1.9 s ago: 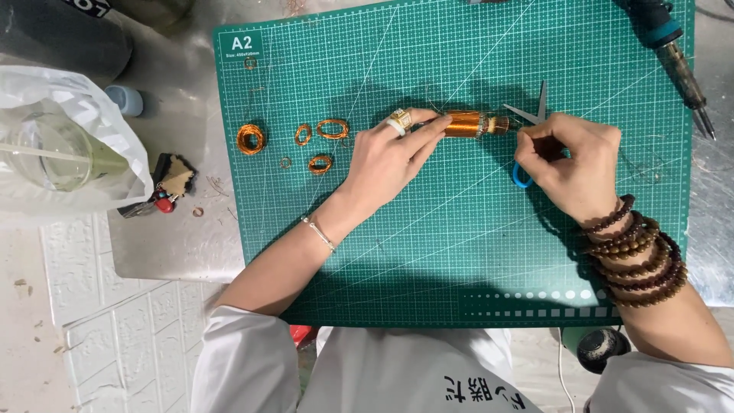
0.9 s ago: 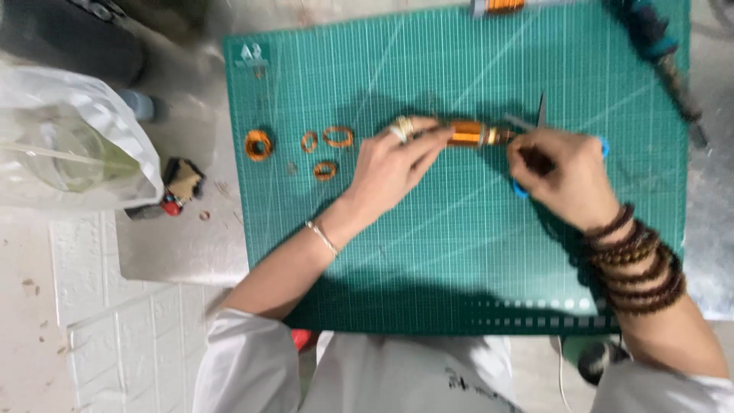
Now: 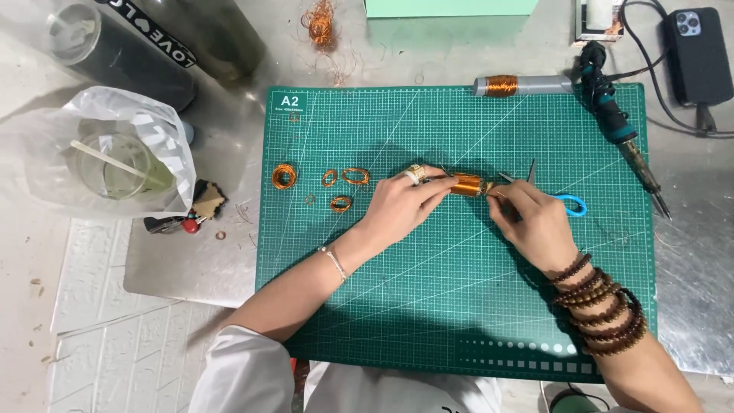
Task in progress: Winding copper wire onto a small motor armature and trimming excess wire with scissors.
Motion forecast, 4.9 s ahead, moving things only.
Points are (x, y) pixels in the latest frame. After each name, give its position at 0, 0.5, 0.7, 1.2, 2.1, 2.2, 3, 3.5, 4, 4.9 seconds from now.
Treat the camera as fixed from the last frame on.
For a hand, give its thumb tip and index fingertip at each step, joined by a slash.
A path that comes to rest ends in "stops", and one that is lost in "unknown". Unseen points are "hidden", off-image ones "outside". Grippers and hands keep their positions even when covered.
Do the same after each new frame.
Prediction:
left hand: (445, 189)/(451, 185) (446, 189)/(450, 187) (445, 191)/(449, 188) (446, 190)/(449, 186) (443, 192)/(447, 189) (443, 188)/(448, 183) (431, 189)/(432, 192) (376, 183)/(380, 184) (445, 190)/(455, 180) (430, 193)/(425, 202)

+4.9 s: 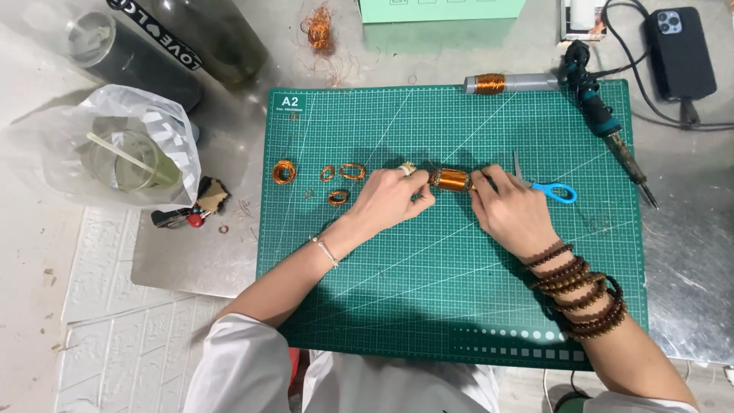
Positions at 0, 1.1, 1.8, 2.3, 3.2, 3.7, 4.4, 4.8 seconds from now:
copper-wound motor armature: (452, 179) (454, 177) (455, 176) (455, 174) (462, 174) stops
left hand: (423, 184)/(419, 193) (418, 175)/(428, 176) (360, 130)/(359, 142) (414, 161)/(410, 122) (504, 163)/(545, 160) (465, 204)/(463, 181) (450, 183)/(455, 182) (449, 185)/(453, 185)
right hand: (476, 189)/(476, 179) (478, 186)/(479, 179) (476, 186)/(480, 178) (475, 186)/(483, 177) (487, 180)/(488, 202) (503, 163)/(483, 170) (566, 154)/(547, 166) (492, 192)/(497, 182)

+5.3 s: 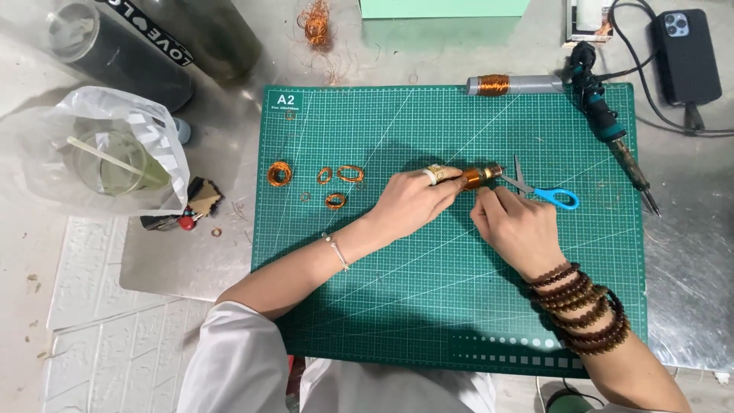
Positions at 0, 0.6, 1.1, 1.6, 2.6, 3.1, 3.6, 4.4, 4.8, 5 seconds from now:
left hand: (453, 189)/(459, 186) (453, 186)/(457, 185) (454, 184)/(459, 183) (454, 185)/(463, 177) (450, 180)/(459, 173) (450, 180)/(459, 173) (452, 181)/(460, 172) (472, 182)/(479, 179) stops
right hand: (487, 198)/(487, 200) (541, 174)/(544, 186) (519, 191)/(517, 168) (508, 207)/(502, 207) (526, 194)/(526, 202) (527, 192)/(524, 202) (547, 188)/(544, 196) (554, 186)/(555, 195) (536, 185)/(539, 171) (495, 192)/(495, 182)

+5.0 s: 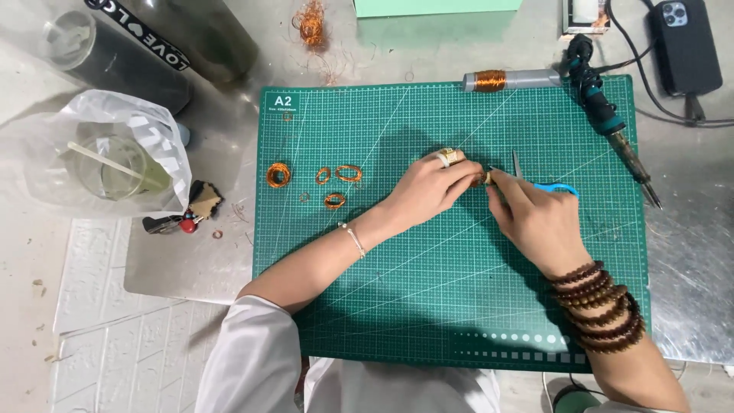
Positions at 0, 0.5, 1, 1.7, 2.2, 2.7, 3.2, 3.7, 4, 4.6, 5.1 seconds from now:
left hand: (474, 173)/(477, 174) (478, 177)/(478, 183) (472, 178)/(472, 182) (477, 173)/(483, 172) (475, 173)/(482, 172) (472, 182)/(466, 165) (461, 184)/(465, 164) stops
right hand: (495, 186)/(495, 177) (497, 180)/(496, 181) (601, 161)/(600, 160) (529, 177)/(508, 172) (503, 194)/(503, 193) (515, 179)/(515, 174) (512, 174)/(506, 177) (509, 179)/(506, 175) (510, 177)/(508, 173) (507, 180)/(503, 178) (510, 179)/(508, 174)

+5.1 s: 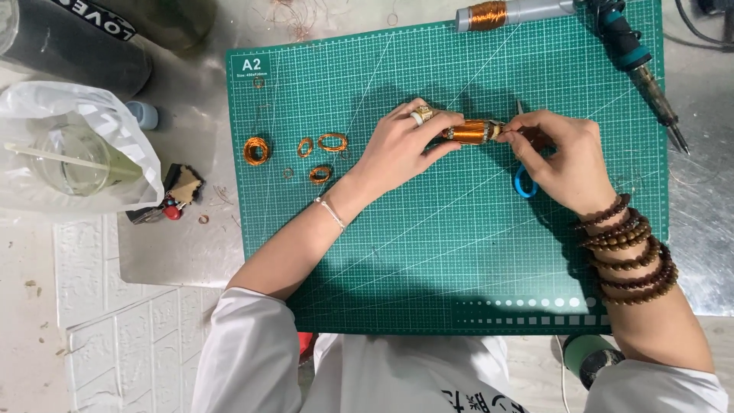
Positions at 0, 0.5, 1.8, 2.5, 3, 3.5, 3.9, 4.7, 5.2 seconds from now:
left hand: (459, 146)/(460, 121) (459, 146)/(460, 121) (459, 146)/(460, 121) (455, 145)/(458, 119) (456, 146)/(459, 120) (455, 147)/(461, 119) (457, 145)/(461, 124) (461, 130)/(467, 122) (462, 130)/(467, 119)
right hand: (513, 135)/(510, 128) (510, 136)/(506, 132) (498, 135)/(498, 133) (498, 136)/(505, 138) (501, 136)/(497, 132) (498, 140)/(497, 133) (552, 124)/(549, 134) (595, 103)/(596, 106) (534, 147)/(534, 138)

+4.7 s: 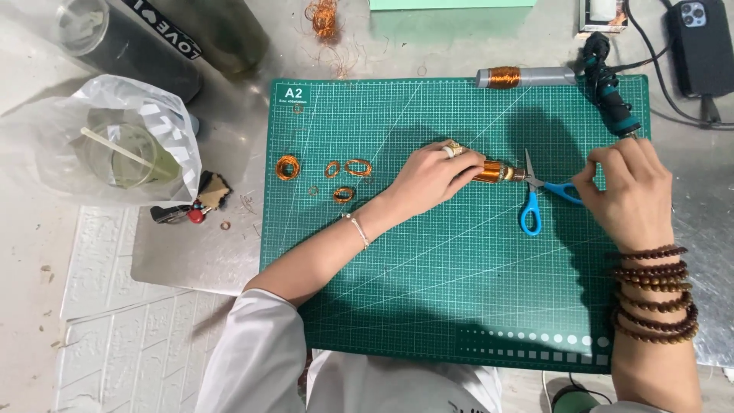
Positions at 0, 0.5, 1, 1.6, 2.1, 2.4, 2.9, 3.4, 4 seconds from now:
right hand: (594, 159)/(595, 161) (543, 190)/(542, 182) (524, 184)/(524, 177) (530, 170)/(534, 171) (531, 171)/(530, 178) (530, 177)/(529, 172) (530, 175)/(531, 170) (533, 174)/(533, 170) (527, 175)/(534, 173)

